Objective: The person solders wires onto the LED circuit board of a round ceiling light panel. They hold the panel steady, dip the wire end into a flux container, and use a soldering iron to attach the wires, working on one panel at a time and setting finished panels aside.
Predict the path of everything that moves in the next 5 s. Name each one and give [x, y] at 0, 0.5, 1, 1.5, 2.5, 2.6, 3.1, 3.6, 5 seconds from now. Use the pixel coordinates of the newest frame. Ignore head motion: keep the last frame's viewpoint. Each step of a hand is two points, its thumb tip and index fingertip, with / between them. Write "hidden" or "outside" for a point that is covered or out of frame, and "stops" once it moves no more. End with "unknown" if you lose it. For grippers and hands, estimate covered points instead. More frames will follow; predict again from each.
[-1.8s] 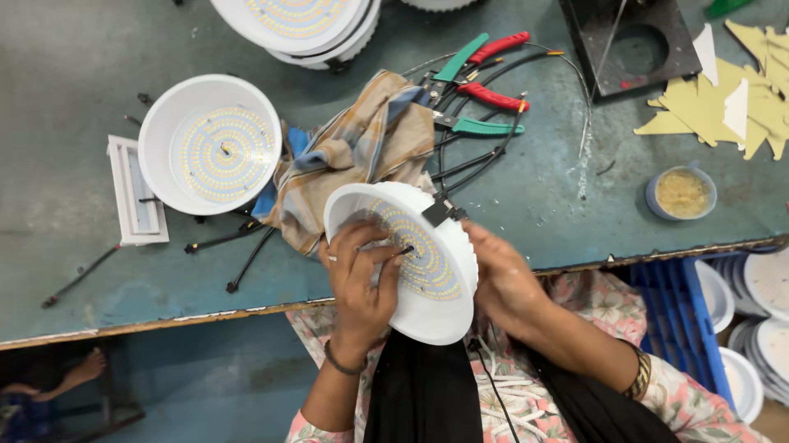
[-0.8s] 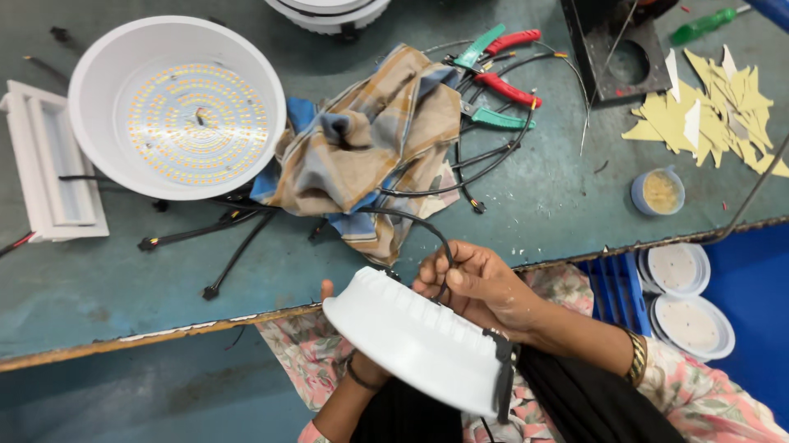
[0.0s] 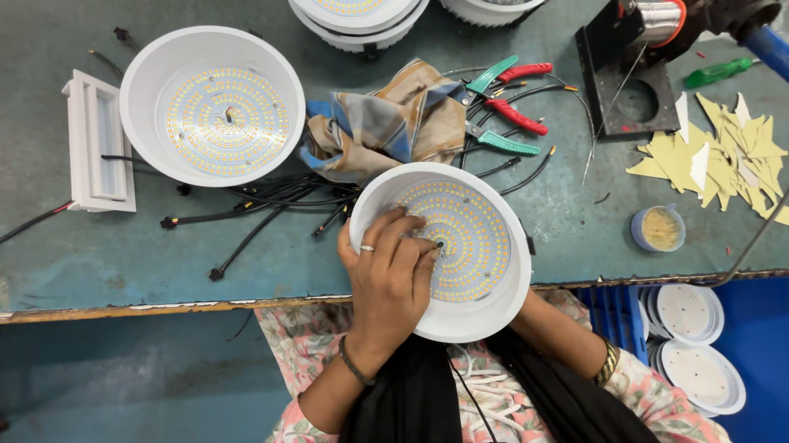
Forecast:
round white LED light panel: [440, 251] [430, 251] [423, 256] [441, 244] [440, 248] [445, 249] [442, 249] [447, 251] [464, 247]
small blue flux container: [658, 229] [658, 229] [658, 229] [658, 229] [658, 229] [658, 229] [658, 229] [658, 229] [514, 244]
left hand: [432, 254]/[429, 247] [427, 255]/[423, 248] [421, 266]/[426, 256] [433, 243]/[440, 240] [434, 256]/[434, 253] [437, 256]/[436, 251] [427, 255]/[435, 247] [439, 262]/[437, 255] [457, 251]/[446, 241]
right hand: [443, 236]/[435, 233] [457, 228]/[435, 226] [445, 233]/[429, 233] [508, 267]/[506, 229] [499, 242]/[492, 223] [484, 257]/[477, 251] [476, 269]/[457, 255] [490, 268]/[470, 258] [509, 279]/[549, 200]

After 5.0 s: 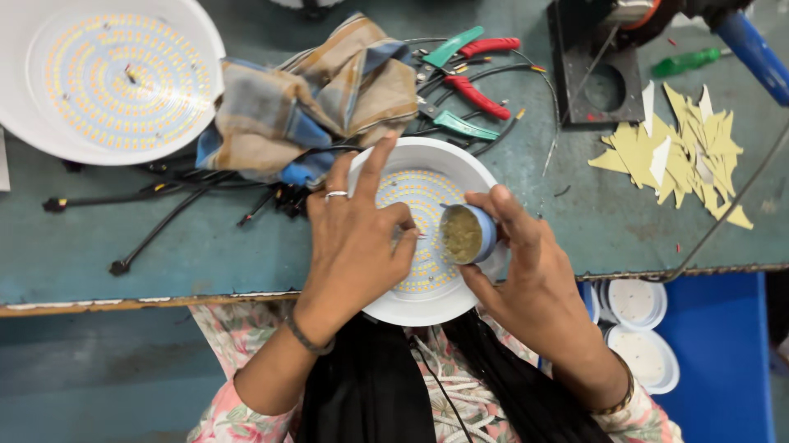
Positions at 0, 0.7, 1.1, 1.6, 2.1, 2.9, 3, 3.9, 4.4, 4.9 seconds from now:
round white LED light panel: [422, 231] [431, 230] [430, 230] [429, 231] [428, 230] [428, 228] [427, 228] [416, 228] [414, 230] [404, 233]
small blue flux container: [467, 234] [453, 236] [451, 237] [452, 237] [459, 242] [468, 241] [482, 237] [598, 235] [607, 232] [596, 214]
left hand: [413, 236]/[402, 225] [423, 231]/[417, 219] [422, 232]/[415, 220] [423, 232]/[416, 220] [422, 239]/[425, 232] [421, 230]/[414, 224] [421, 230]/[411, 225] [405, 237]/[398, 235] [402, 234]/[397, 234] [399, 235]/[390, 230]
right hand: [466, 267]/[508, 187] [462, 267]/[497, 175] [460, 268]/[491, 179] [460, 269]/[490, 179] [464, 266]/[494, 184] [468, 268]/[516, 176] [477, 267]/[546, 175] [565, 254]/[620, 215] [575, 254]/[693, 221] [569, 227]/[662, 188]

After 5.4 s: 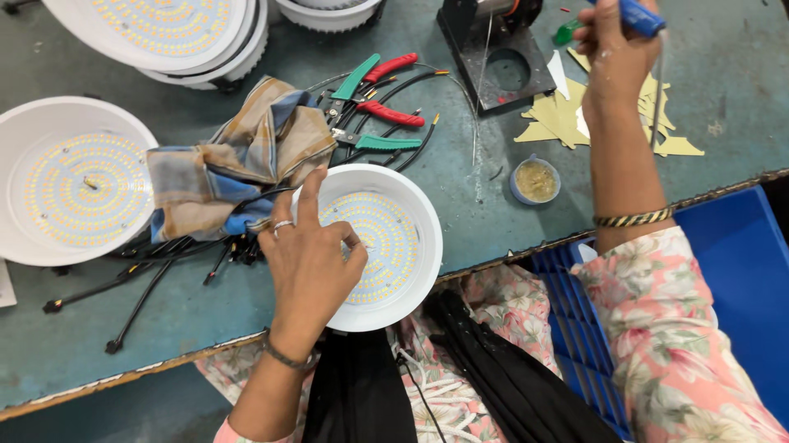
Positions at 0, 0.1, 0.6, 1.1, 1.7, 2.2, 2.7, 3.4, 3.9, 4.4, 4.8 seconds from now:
blue-handled soldering iron: [629, 15] [645, 19] [676, 177] [598, 111] [617, 112] [623, 189] [507, 236] [481, 243] [463, 250] [490, 244] [482, 243]
right hand: outside outside [671, 165]/[672, 166] [592, 107]/[597, 110] [608, 108]/[611, 113] [636, 179]/[632, 181] [500, 233]/[508, 229] [464, 250]/[474, 244] [438, 257]/[448, 252] [461, 249]/[469, 242] [455, 246]/[466, 242]

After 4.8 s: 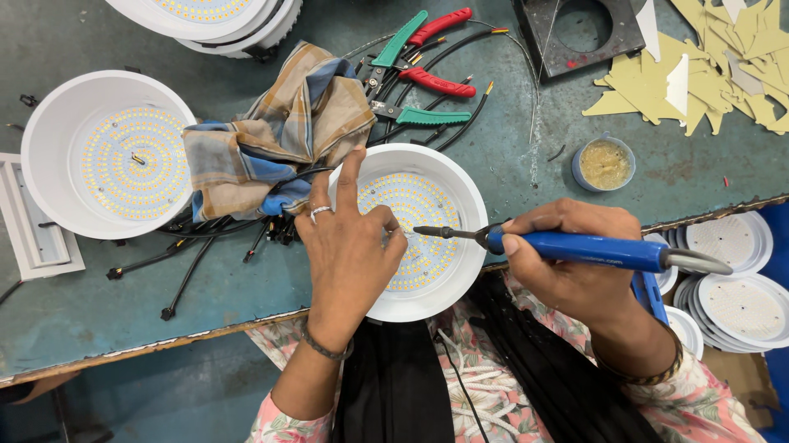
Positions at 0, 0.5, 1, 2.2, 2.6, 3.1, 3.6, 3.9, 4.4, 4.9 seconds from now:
round white LED light panel: [402, 233] [398, 234] [398, 229] [413, 234] [412, 231] [420, 222] [410, 219] [400, 221] [396, 227] [414, 240]
blue-handled soldering iron: [549, 245] [551, 238] [485, 208] [488, 191] [490, 185] [493, 173] [483, 163] [467, 163] [531, 202] [707, 178]
left hand: [397, 240]/[390, 235] [393, 235]/[384, 230] [390, 246]/[379, 230] [415, 251]/[413, 247] [408, 247]/[418, 234] [405, 226]/[414, 226] [402, 236]/[405, 225] [394, 239]/[401, 231] [386, 241]/[396, 233] [404, 246]/[407, 243]
right hand: [509, 235]/[521, 229] [518, 230]/[529, 229] [452, 244]/[475, 208] [476, 229]/[479, 189] [479, 227]/[480, 188] [484, 215]/[484, 175] [478, 205]/[475, 161] [465, 205]/[460, 156] [490, 238]/[524, 193] [617, 217]/[703, 191]

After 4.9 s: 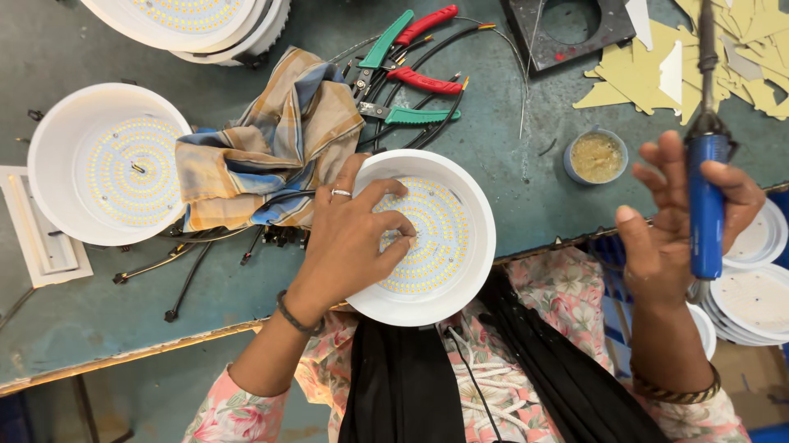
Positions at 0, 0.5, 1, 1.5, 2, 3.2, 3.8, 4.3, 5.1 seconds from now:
round white LED light panel: [412, 237] [414, 239] [405, 246] [448, 232] [448, 229] [450, 229] [451, 230] [437, 234] [419, 244]
small blue flux container: [595, 158] [595, 158] [597, 159] [466, 232] [434, 230] [430, 235] [544, 176] [626, 154] [622, 147]
blue-handled soldering iron: [706, 166] [671, 153] [645, 144] [543, 180] [522, 172] [516, 181] [706, 120] [743, 130] [690, 187]
left hand: [402, 244]/[405, 240] [407, 244]/[405, 242] [410, 243]/[405, 240] [436, 231]/[426, 224] [440, 227]/[433, 218] [442, 228]/[431, 218] [441, 233]/[431, 228] [431, 240]/[420, 239] [423, 242]/[412, 237]
right hand: [616, 209]/[702, 179] [581, 201]/[658, 159] [561, 187]/[638, 135] [498, 256]/[523, 197] [485, 250]/[499, 189] [484, 258]/[491, 200] [578, 205]/[684, 146] [619, 183]/[722, 136] [662, 186]/[681, 148]

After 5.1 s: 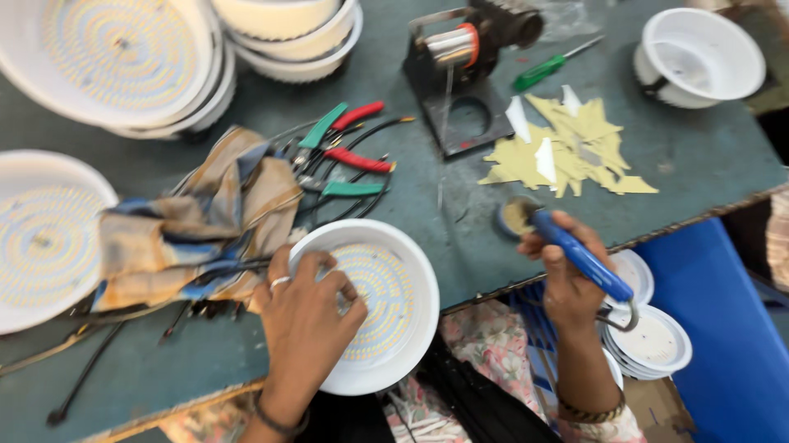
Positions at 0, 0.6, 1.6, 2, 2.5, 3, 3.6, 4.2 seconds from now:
round white LED light panel: [355, 306] [358, 305] [365, 303] [375, 294] [374, 296] [375, 296] [375, 296] [369, 299]
blue-handled soldering iron: [570, 246] [546, 197] [561, 199] [592, 267] [518, 290] [506, 289] [516, 289] [523, 291]
right hand: [550, 246]/[559, 216] [532, 189]/[535, 185] [543, 189]/[546, 186] [588, 262]/[606, 250] [486, 291]/[491, 279] [477, 289]/[482, 280] [487, 289]/[493, 277] [499, 290]/[516, 275]

